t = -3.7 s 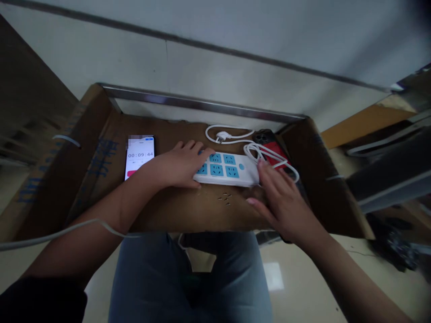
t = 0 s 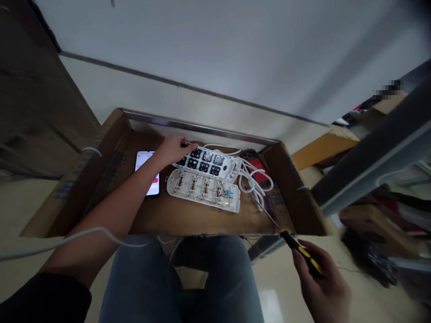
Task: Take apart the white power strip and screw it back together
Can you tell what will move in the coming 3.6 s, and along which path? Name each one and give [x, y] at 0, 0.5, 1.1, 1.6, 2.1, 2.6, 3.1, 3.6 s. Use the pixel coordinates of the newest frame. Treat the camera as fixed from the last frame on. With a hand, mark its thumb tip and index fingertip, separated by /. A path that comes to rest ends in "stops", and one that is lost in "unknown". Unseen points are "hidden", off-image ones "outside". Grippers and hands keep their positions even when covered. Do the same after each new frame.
black and yellow screwdriver: [295, 244] [285, 163] [241, 143] [239, 138] [234, 146] [228, 150] [252, 140] hidden
left hand: [197, 146]/[189, 148] [197, 145]/[191, 149] [187, 141]/[193, 149] [176, 144]/[186, 146] [178, 143]/[186, 146] stops
right hand: [294, 253]/[301, 247] [315, 154]/[294, 157] [254, 127]/[249, 133] [253, 131]/[249, 132] [247, 136]/[242, 137] [240, 138]/[234, 140] [269, 131]/[266, 133] unknown

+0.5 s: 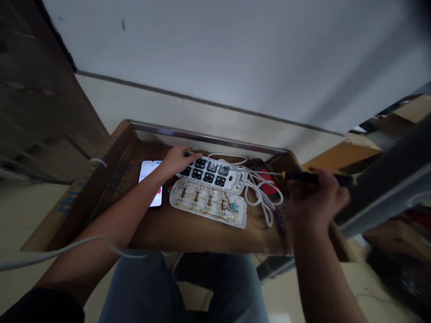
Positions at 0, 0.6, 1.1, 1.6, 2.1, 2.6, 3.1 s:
black and yellow screwdriver: [296, 176] [248, 154] [245, 149] [240, 157] [234, 161] [260, 150] hidden
left hand: [202, 154]/[195, 158] [192, 151]/[198, 159] [181, 154]/[191, 155] [182, 153]/[191, 156] stops
right hand: [332, 167]/[307, 170] [262, 138]/[256, 143] [260, 142]/[256, 143] [254, 148]/[248, 148] [247, 150]/[240, 151] [278, 142]/[274, 143] unknown

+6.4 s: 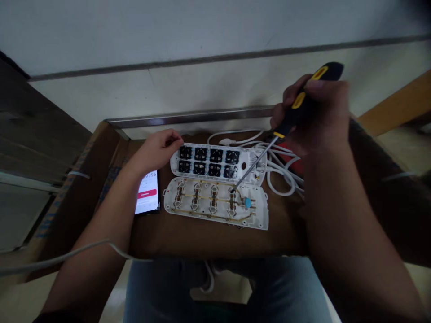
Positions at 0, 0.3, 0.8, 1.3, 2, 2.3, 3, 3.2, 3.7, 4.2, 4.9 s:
white power strip with blue sockets: [217, 165] [217, 166] [217, 166] [216, 164] [216, 165] [216, 165] [214, 164] [214, 164] [214, 164] [217, 162] [218, 174]
black and yellow screwdriver: [289, 121] [286, 124] [302, 118] [322, 110] [330, 113] [334, 112] [347, 105] [365, 104] [362, 148] [312, 178] [283, 162]
left hand: [184, 141]/[181, 146] [185, 142]/[182, 146] [185, 142]/[182, 145] [189, 140]/[187, 144] [193, 143]/[192, 143] [193, 145]/[192, 144] [193, 143]/[189, 144] [195, 147]/[190, 145] [194, 162]/[194, 149] [194, 160]/[194, 142] [190, 173]/[186, 158]
right hand: [309, 88]/[299, 97] [305, 91]/[290, 101] [336, 74]/[315, 90] [364, 56]/[345, 72] [380, 44]/[358, 80] [386, 43]/[354, 80] outside/[371, 72] outside/[385, 76] [314, 171]/[311, 153] [290, 184]/[293, 173] [270, 172]/[276, 159]

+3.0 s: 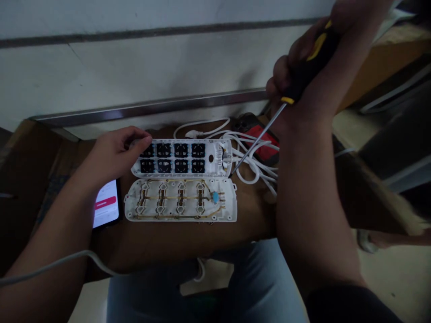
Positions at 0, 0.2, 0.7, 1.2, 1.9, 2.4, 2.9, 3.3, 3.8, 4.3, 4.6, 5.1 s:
white power strip with blue sockets: [181, 161] [181, 160] [181, 160] [181, 158] [181, 171] [178, 178] [178, 191] [179, 205] [181, 204] [181, 201] stops
black and yellow screwdriver: [296, 87] [310, 84] [304, 130] [273, 164] [246, 151] [241, 146] [239, 167] [249, 189] [240, 220] [235, 220] [234, 221] [237, 218]
left hand: [150, 139]/[150, 140] [154, 143]/[153, 142] [156, 161]/[157, 146] [155, 158]/[154, 138] [147, 175]/[140, 158] [151, 195]/[137, 172] [131, 214]/[134, 182] [129, 220]/[140, 192] [133, 220]/[143, 200] [136, 219]/[145, 202] [134, 226]/[143, 208] [151, 223]/[149, 183]
right hand: [366, 8]/[313, 49] outside/[324, 52] [261, 161]/[264, 140] [252, 173]/[258, 161] [233, 163]/[240, 149] [227, 161]/[236, 143] [226, 180]/[232, 156] [234, 204]/[239, 173] [229, 235]/[231, 203] [228, 235]/[231, 206] [229, 238]/[230, 207] [227, 233]/[230, 203]

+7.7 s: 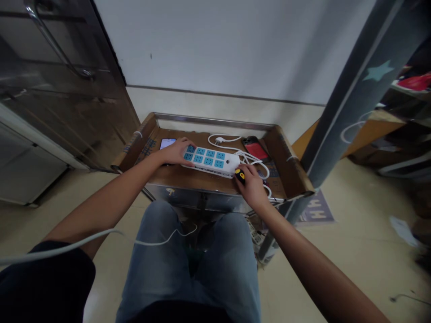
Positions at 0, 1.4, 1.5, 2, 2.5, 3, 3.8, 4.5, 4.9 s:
black and yellow screwdriver: [240, 177] [237, 176] [237, 175] [235, 174] [235, 178] [238, 176] [236, 177] [257, 182] [241, 168]
left hand: [194, 167]/[195, 150] [193, 168]/[197, 150] [193, 168]/[197, 151] [192, 168]/[197, 151] [190, 172]/[196, 153] [188, 174]/[196, 154] [192, 176]/[194, 152] [192, 172]/[193, 155] [192, 161]/[190, 154]
right hand: [233, 177]/[237, 168] [229, 176]/[234, 168] [228, 176]/[234, 169] [228, 174]/[233, 166] [228, 179]/[233, 170] [230, 177]/[234, 168] [228, 179]/[232, 169] [246, 181]/[252, 176] [233, 169]/[238, 159]

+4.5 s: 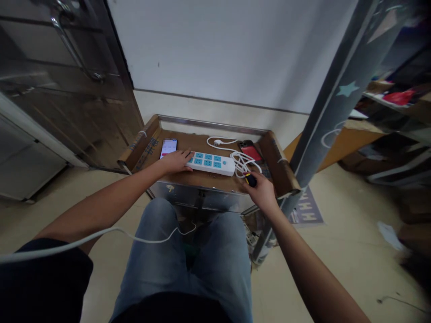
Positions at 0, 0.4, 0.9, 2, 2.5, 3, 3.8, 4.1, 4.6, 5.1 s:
white power strip with blue sockets: [208, 162] [210, 158] [210, 156] [211, 153] [211, 153] [209, 152] stops
black and yellow screwdriver: [251, 180] [236, 167] [240, 151] [241, 145] stops
left hand: [192, 170]/[193, 155] [192, 160]/[190, 154] [193, 148]/[190, 149] [188, 171]/[192, 167] [194, 169]/[201, 163] [199, 173]/[205, 170] [205, 180]/[212, 174] [206, 178]/[212, 170] [202, 173]/[208, 166] [205, 176]/[211, 171]
right hand: [241, 179]/[247, 175] [229, 168]/[234, 159] [232, 155]/[238, 151] [233, 149]/[238, 149] [233, 148]/[237, 149] [230, 146]/[235, 148] [231, 149]/[234, 148] [231, 151]/[232, 148] [232, 149]/[236, 149] [232, 149]/[237, 149]

